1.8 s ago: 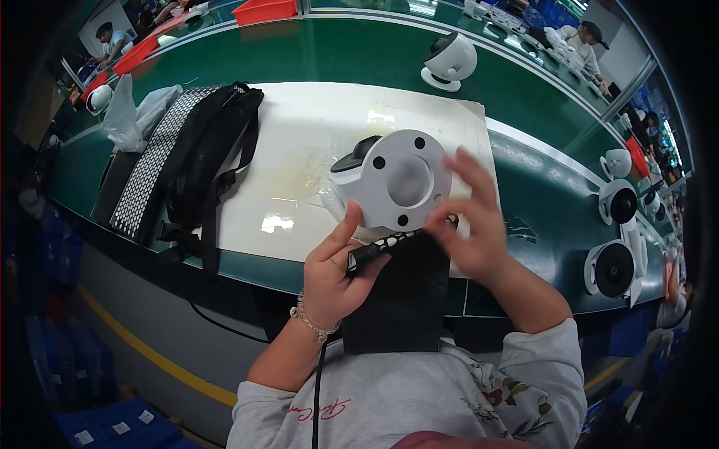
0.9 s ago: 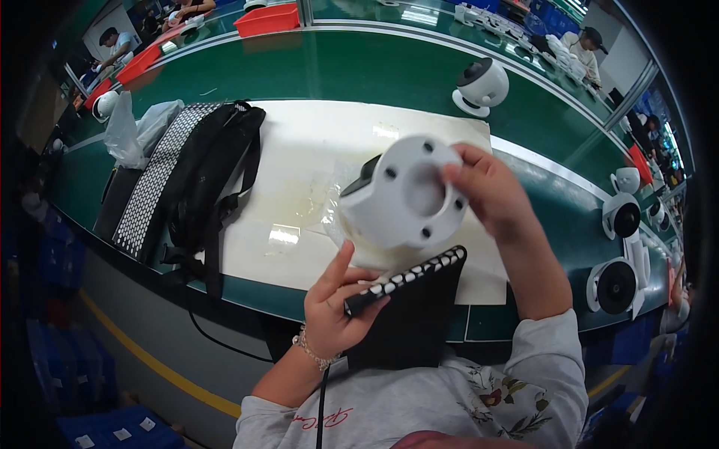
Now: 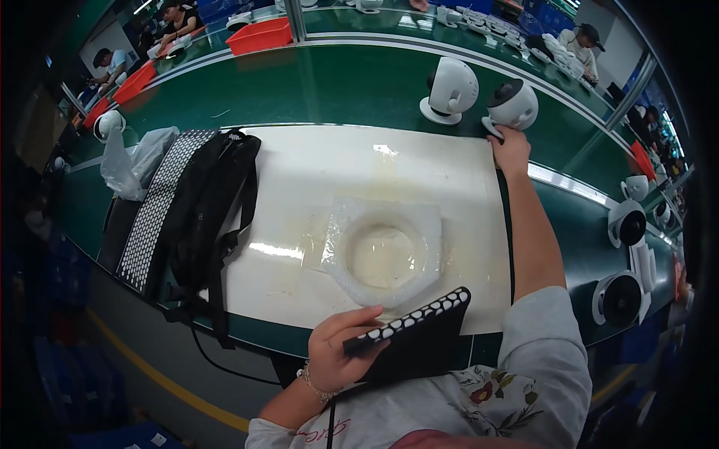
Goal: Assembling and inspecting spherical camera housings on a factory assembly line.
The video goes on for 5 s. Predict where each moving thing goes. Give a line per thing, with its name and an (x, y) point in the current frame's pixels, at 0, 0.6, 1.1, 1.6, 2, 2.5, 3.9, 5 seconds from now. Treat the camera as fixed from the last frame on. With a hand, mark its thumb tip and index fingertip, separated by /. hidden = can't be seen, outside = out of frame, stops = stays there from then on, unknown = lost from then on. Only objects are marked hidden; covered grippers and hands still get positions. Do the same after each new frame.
white spherical camera housing: (512, 108) (406, 284) (387, 244) stops
black sheet of adhesive rubber pads: (416, 340) (412, 347) (404, 342) (403, 351) (400, 354) (401, 352) (406, 349) (399, 350)
left hand: (386, 343)/(376, 328) (387, 333)/(378, 323) (382, 323)/(367, 313) (387, 328)/(378, 322) (387, 329)/(380, 322) (390, 330)/(381, 325) (390, 326)/(378, 319) (384, 322)/(378, 312)
right hand: (494, 136)/(498, 125) (443, 215)/(434, 177) (441, 306)/(452, 279) (441, 310)/(446, 304) (436, 312)/(441, 323) (425, 336)/(428, 352) (392, 226)/(379, 175) (414, 300)/(411, 284)

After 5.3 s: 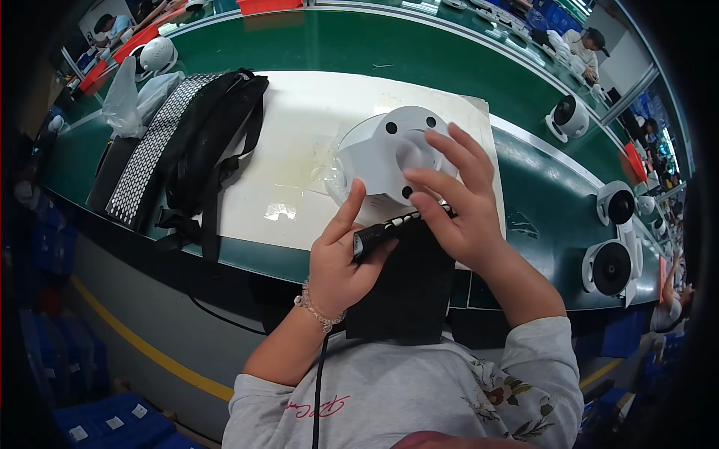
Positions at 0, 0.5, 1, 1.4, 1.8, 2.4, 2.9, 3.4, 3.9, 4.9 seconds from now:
white spherical camera housing: (393, 161) (393, 161) (393, 161) (393, 161) (393, 161) (393, 161) (401, 151) (510, 76) (553, 92) (553, 92)
white spherical camera housing: (615, 203) (615, 203) (615, 203) (615, 203) (615, 203) (615, 203) (615, 203) (615, 203) (615, 203) (464, 172)
black sheet of adhesive rubber pads: (401, 275) (398, 279) (400, 277) (396, 279) (402, 278) (400, 277) (404, 279) (415, 264) (407, 268) (410, 282)
left hand: (387, 245)/(381, 233) (387, 240)/(383, 223) (394, 241)/(386, 229) (392, 240)/(386, 228) (390, 241)/(383, 229) (390, 239)/(383, 225) (391, 244)/(382, 234) (392, 256)/(385, 244) (372, 253)/(360, 243) (386, 259)/(376, 251)
right hand: (415, 204)/(415, 186) (418, 204)/(415, 192) (422, 197)/(428, 195) (421, 224)/(417, 197) (448, 202)/(449, 197) (457, 215)/(453, 193) (470, 158)/(452, 129) (490, 104)/(491, 99) (576, 196)/(590, 205) (527, 133)/(520, 159)

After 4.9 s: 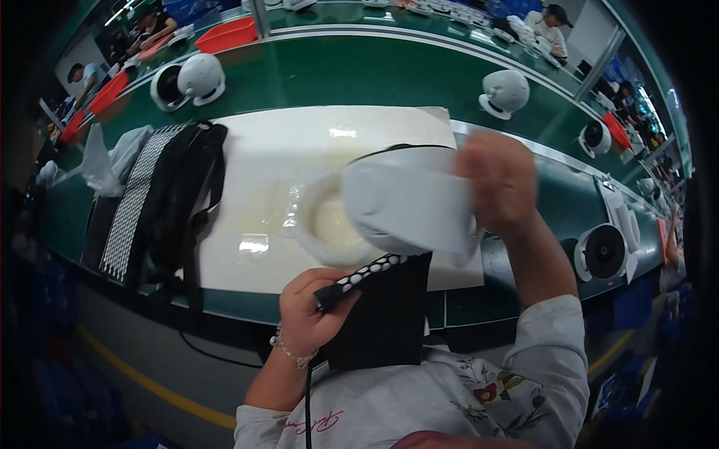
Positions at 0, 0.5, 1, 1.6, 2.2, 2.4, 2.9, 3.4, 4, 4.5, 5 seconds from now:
white spherical camera housing: (410, 202) (331, 205) stops
black sheet of adhesive rubber pads: (380, 312) (375, 314) (363, 317) (362, 322) (357, 320) (356, 320) (361, 314) (376, 304) (373, 307) (372, 310) (365, 316)
left hand: (354, 292)/(342, 286) (358, 294)/(349, 286) (350, 294)/(345, 284) (348, 290)/(336, 294) (345, 289)/(335, 298) (342, 289)/(331, 300) (349, 290)/(330, 293) (366, 285)/(336, 279) (363, 287)/(338, 277) (364, 289)/(348, 266) (361, 287)/(356, 262)
right hand: (469, 151)/(472, 175) (351, 207)/(353, 194) (365, 299)/(359, 288) (362, 302)/(349, 305) (363, 294)/(352, 302) (364, 305)/(345, 314) (377, 265)/(384, 244) (391, 162)/(391, 84) (388, 168)/(390, 114) (352, 174)/(348, 129) (373, 204)/(357, 186)

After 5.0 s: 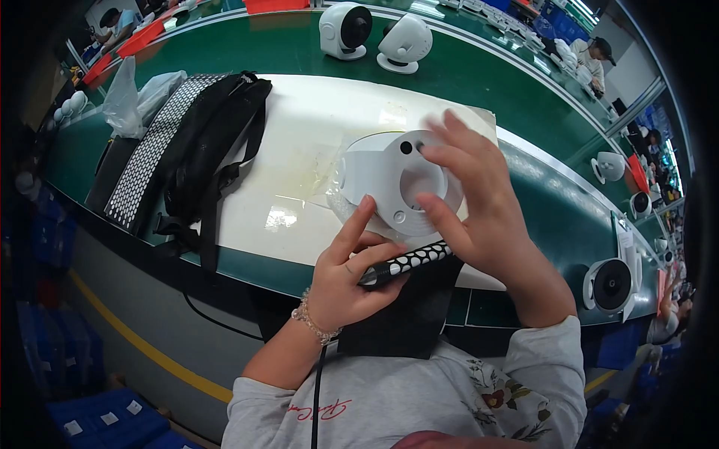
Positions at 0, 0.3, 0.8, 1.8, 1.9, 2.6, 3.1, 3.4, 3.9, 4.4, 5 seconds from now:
white spherical camera housing: (395, 183) (395, 183) (395, 183) (395, 183) (395, 183) (408, 186) (570, 127) (567, 133) (590, 153) stops
white spherical camera housing: (406, 43) (406, 43) (406, 43) (406, 43) (406, 43) (406, 43) (406, 43) (406, 43) (533, 80) (418, 173) (405, 177)
white spherical camera housing: (345, 30) (345, 30) (345, 30) (345, 30) (345, 30) (345, 30) (345, 30) (345, 30) (345, 30) (345, 30) (498, 73)
black sheet of adhesive rubber pads: (399, 303) (399, 306) (400, 303) (400, 299) (401, 299) (408, 293) (414, 285) (414, 284) (412, 284) (418, 291) (424, 291)
left hand: (397, 273)/(402, 247) (392, 269)/(397, 253) (398, 269)/(385, 256) (399, 268)/(378, 262) (400, 267)/(376, 263) (396, 271)/(373, 264) (389, 285)/(364, 271) (384, 289)/(364, 275) (388, 285)/(369, 269) (389, 298)/(384, 267) (394, 296)/(390, 271)
right hand: (437, 191)/(429, 169) (416, 220)/(420, 213) (413, 224)/(415, 217) (445, 237)/(450, 231) (449, 223)/(452, 218) (447, 221)/(433, 186) (548, 139)/(550, 128) (530, 133)/(530, 132) (510, 95)/(518, 93) (438, 152)/(428, 151) (489, 104)/(497, 97)

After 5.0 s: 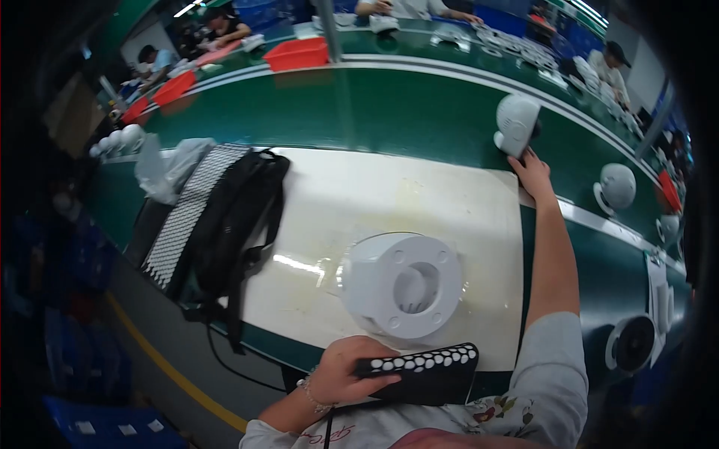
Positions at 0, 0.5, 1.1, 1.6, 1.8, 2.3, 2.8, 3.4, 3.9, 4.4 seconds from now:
white spherical camera housing: (517, 123) (555, 193) (571, 233) stops
black sheet of adhesive rubber pads: (421, 376) (394, 378) (405, 367) (395, 373) (401, 366) (415, 366) (399, 373) (403, 365) (401, 377) (404, 379)
left hand: (394, 378)/(390, 357) (399, 352)/(394, 322) (405, 331)/(399, 298) (401, 333)/(396, 310) (393, 341)/(391, 323) (384, 366)/(388, 347) (386, 347)/(383, 334) (388, 335)/(388, 323) (389, 352)/(388, 338) (374, 374)/(366, 372)
right hand: (511, 158)/(520, 148) (538, 232)/(544, 222) unknown

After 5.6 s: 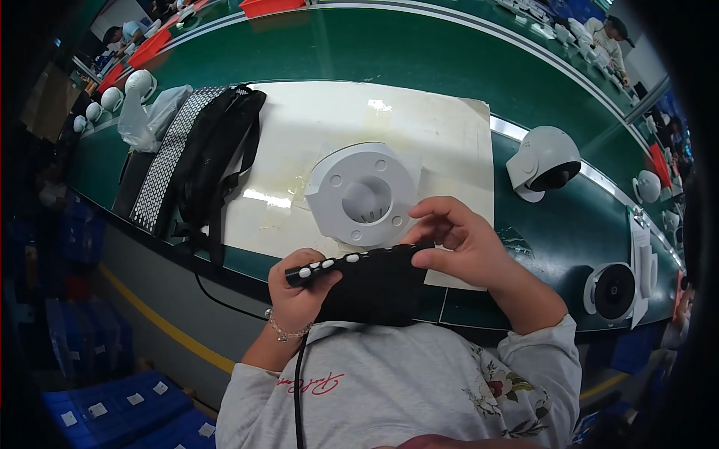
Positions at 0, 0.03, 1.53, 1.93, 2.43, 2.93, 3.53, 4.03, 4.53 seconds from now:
black sheet of adhesive rubber pads: (373, 286) (373, 286) (384, 276) (382, 281) (385, 282) (383, 280) (376, 286) (375, 292) (390, 281)
left hand: (343, 276)/(323, 266) (343, 275)/(322, 267) (364, 266)/(350, 256) (365, 268)/(354, 259) (371, 264)/(358, 257) (371, 261)/(365, 251) stops
right hand: (416, 263)/(411, 219) (418, 260)/(414, 221) (404, 165)/(423, 94) (412, 196)/(382, 163) (367, 174)/(369, 113) (393, 208)/(370, 184) (387, 246)/(384, 228) (388, 264)/(382, 260) (416, 222)/(420, 214)

